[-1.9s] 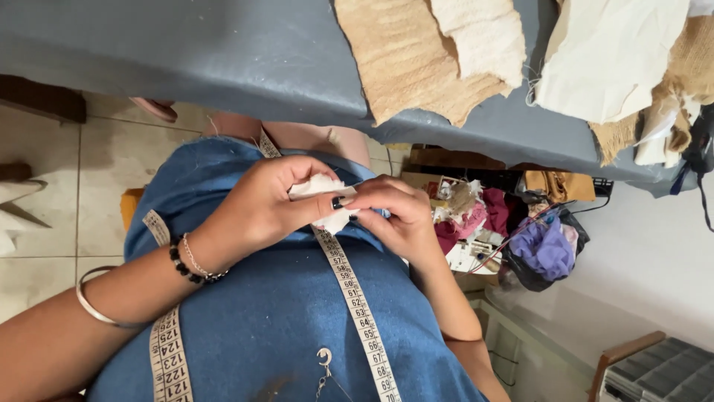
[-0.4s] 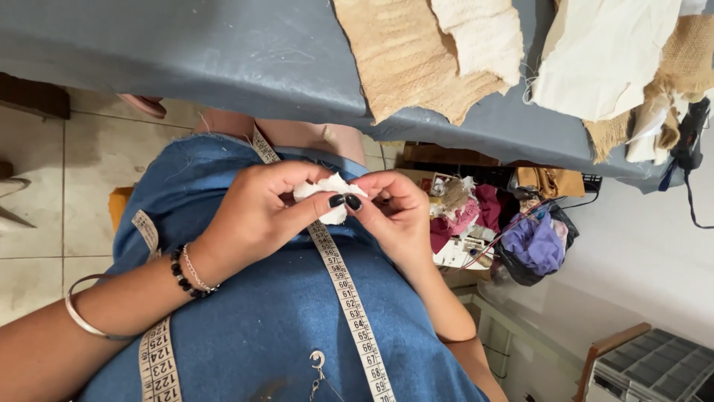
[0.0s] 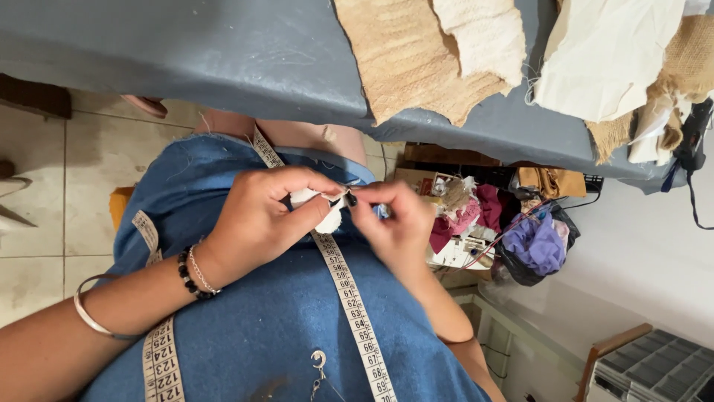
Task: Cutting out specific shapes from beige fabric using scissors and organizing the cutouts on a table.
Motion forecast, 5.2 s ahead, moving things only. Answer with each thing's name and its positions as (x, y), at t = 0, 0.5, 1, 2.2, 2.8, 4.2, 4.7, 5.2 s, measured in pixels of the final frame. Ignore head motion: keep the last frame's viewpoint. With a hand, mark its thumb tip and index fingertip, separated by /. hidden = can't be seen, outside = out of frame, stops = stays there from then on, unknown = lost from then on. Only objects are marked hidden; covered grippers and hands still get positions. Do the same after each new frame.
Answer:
white fabric flower cutout: (321, 209) (318, 206) (323, 211) (333, 214) (334, 222) (336, 218) (331, 228) (328, 236)
left hand: (327, 198)/(338, 192) (324, 199)/(335, 187) (335, 207)/(344, 199) (335, 212)/(338, 203) (335, 218)/(348, 200) (342, 216)/(349, 205) (339, 214)/(346, 208) (341, 229)/(348, 212)
right hand: (357, 198)/(361, 195) (363, 219)/(379, 198) (347, 224)/(350, 218) (356, 214)/(359, 202) (363, 219)/(366, 213) (361, 218)/(359, 206) (364, 219)/(370, 211) (351, 247)/(351, 236)

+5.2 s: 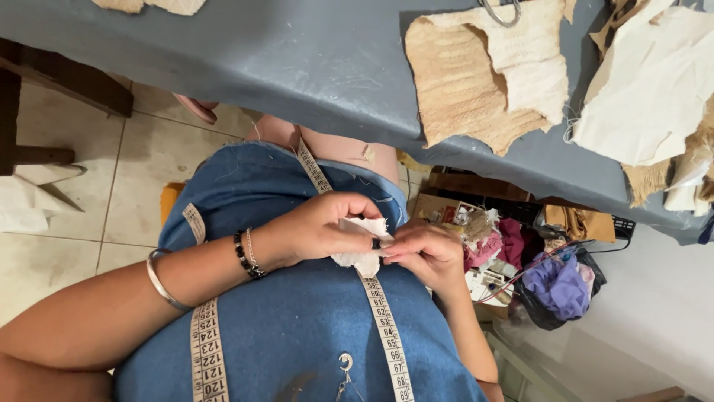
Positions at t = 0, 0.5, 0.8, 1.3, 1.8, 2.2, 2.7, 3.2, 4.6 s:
white fabric flower cutout: (363, 243) (364, 242) (386, 206) (393, 202) (387, 219) (371, 214) (371, 218) (370, 224) (370, 231)
left hand: (376, 239)/(383, 224) (377, 234)/(387, 225) (386, 199)/(397, 191) (402, 215)/(402, 205) (394, 214)/(402, 210) (384, 216)/(384, 212) (381, 215)/(393, 214) (379, 219)/(386, 209) (375, 227)/(390, 216)
right hand: (384, 257)/(385, 246) (385, 248)/(390, 245) (432, 231)/(425, 232) (414, 218)/(422, 206) (409, 212)/(414, 215) (393, 239)/(405, 217) (393, 232)/(395, 225) (397, 238)/(401, 222) (389, 255)/(402, 244)

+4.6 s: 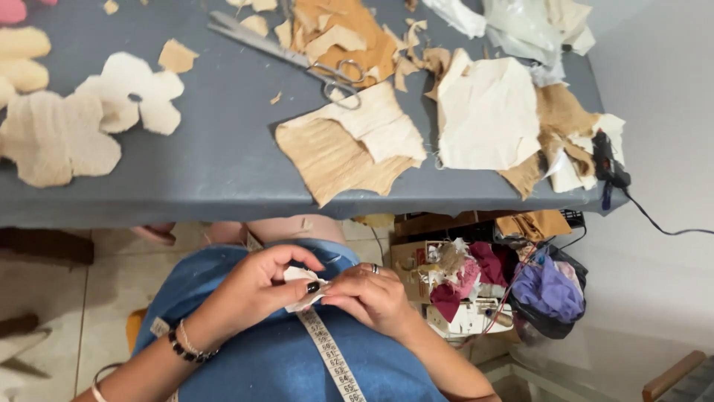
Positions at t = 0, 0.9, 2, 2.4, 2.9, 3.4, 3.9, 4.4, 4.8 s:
white fabric flower cutout: (303, 288) (322, 269) (305, 261) (313, 271) (312, 271) (312, 289) (306, 295) (273, 277) (232, 260)
left hand: (310, 284)/(321, 270) (316, 264)/(321, 248) (305, 258)/(308, 242) (316, 264)/(320, 259) (312, 265)/(316, 254) (321, 289)/(323, 281) (310, 291)/(320, 288) (281, 272)/(290, 272) (231, 263)/(245, 225)
right hand: (323, 303)/(329, 289) (331, 269)/(337, 240) (328, 269)/(327, 255) (332, 264)/(330, 255) (335, 265)/(334, 246) (337, 297)/(329, 285) (330, 301)/(331, 294) (296, 287)/(306, 281) (272, 253)/(273, 250)

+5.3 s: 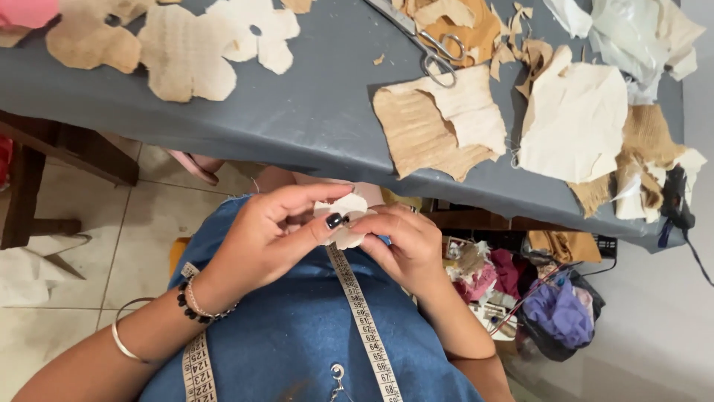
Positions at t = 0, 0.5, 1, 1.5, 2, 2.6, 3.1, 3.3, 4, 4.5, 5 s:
white fabric flower cutout: (343, 220) (351, 235) (335, 184) (273, 153) (279, 163) (332, 100) (325, 96) stops
white fabric flower cutout: (254, 31) (254, 31) (254, 31) (256, 10) (278, 13) (305, 17) stops
cream textured fabric flower cutout: (186, 54) (186, 54) (186, 54) (186, 54) (186, 54) outside (402, 71) (392, 86) (385, 142) (384, 188) (385, 192)
left hand: (336, 222)/(348, 189) (335, 227)/(343, 215) (300, 194)/(297, 152) (234, 170)/(220, 152) (236, 178)/(259, 164) (292, 111)/(324, 92) (379, 128)/outside (373, 93)/(372, 69) (398, 182)/(403, 109) (364, 181)/(391, 181) (365, 212)/(388, 205)
right hand: (351, 235)/(350, 225) (364, 246)/(367, 248) (354, 74)/(344, 61) outside (201, 32)/(222, 11) outside (458, 58)/(456, 12) (434, 70)/(452, 48) (432, 161)/(430, 135) (401, 180)/(398, 166) (392, 206)/(390, 181)

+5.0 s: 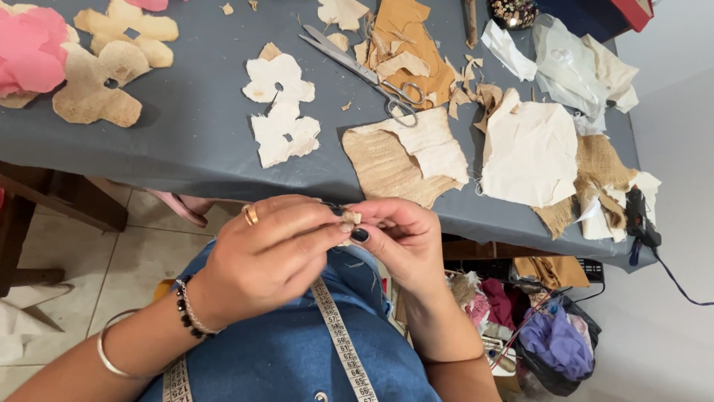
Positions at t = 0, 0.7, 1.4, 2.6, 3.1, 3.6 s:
cream textured fabric flower cutout: (350, 220) (362, 191) (308, 81) (314, 95) (316, 108) (310, 77)
metal scissors: (364, 73) (364, 73) (403, 60) (346, 95) (345, 101) (390, 61)
left hand: (325, 236)/(345, 229) (347, 190)/(364, 173) (316, 79)/(319, 66) (313, 96)/(325, 86) (325, 102)/(328, 92) (308, 77)/(330, 49)
right hand: (356, 232)/(353, 210) (425, 121)/(410, 115) (444, 104)/(456, 85) (357, 135)/(393, 109) (358, 149)/(399, 114) (405, 101)/(440, 100)

